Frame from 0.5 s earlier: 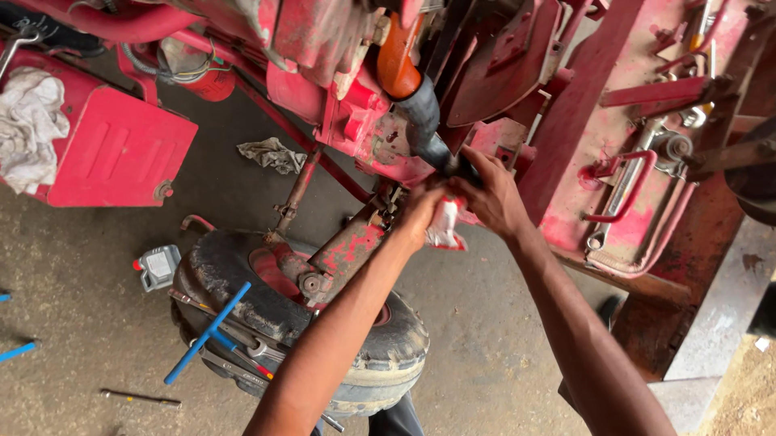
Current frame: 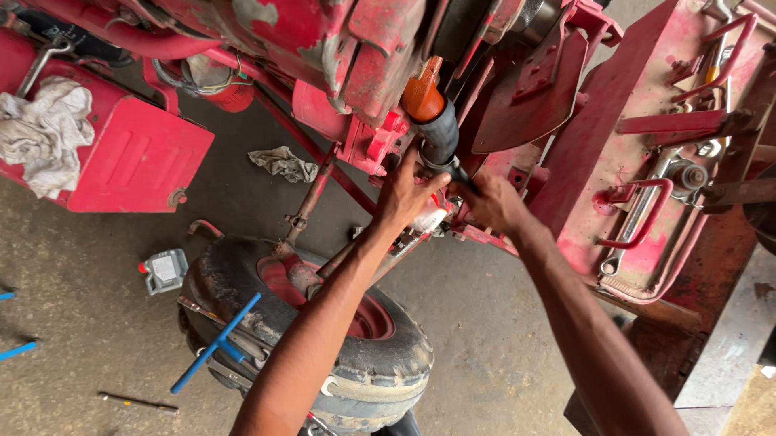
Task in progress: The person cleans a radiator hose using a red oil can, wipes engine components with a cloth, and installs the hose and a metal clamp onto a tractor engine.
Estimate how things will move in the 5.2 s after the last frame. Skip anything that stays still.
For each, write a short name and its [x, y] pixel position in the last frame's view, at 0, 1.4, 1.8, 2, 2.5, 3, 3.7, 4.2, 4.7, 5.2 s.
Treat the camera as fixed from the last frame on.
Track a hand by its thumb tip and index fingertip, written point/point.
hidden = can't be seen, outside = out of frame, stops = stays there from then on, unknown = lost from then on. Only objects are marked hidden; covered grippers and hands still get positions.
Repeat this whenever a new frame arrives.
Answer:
black rubber radiator hose: [441, 150] [438, 151] [458, 166] [451, 160] [438, 158] [433, 163] [435, 179] stops
red and white plastic packet: [429, 214] [428, 212] [439, 200] [436, 197] [421, 249] [359, 321] outside outside outside outside
metal hose clamp: [440, 162] [432, 164] [455, 143] [436, 123] [439, 114] [433, 121] [433, 134] [433, 134] [433, 134] hidden
left hand: [447, 179]/[423, 137] [436, 171]/[432, 145] [442, 152]/[448, 133] [433, 142]/[443, 127] [410, 203]/[418, 184] [337, 269]/[365, 256] outside outside outside outside
right hand: [454, 188]/[453, 172] [449, 195]/[451, 155] [455, 215]/[457, 153] [459, 179]/[468, 137] [434, 120]/[455, 92] [417, 141]/[476, 87] outside outside outside outside

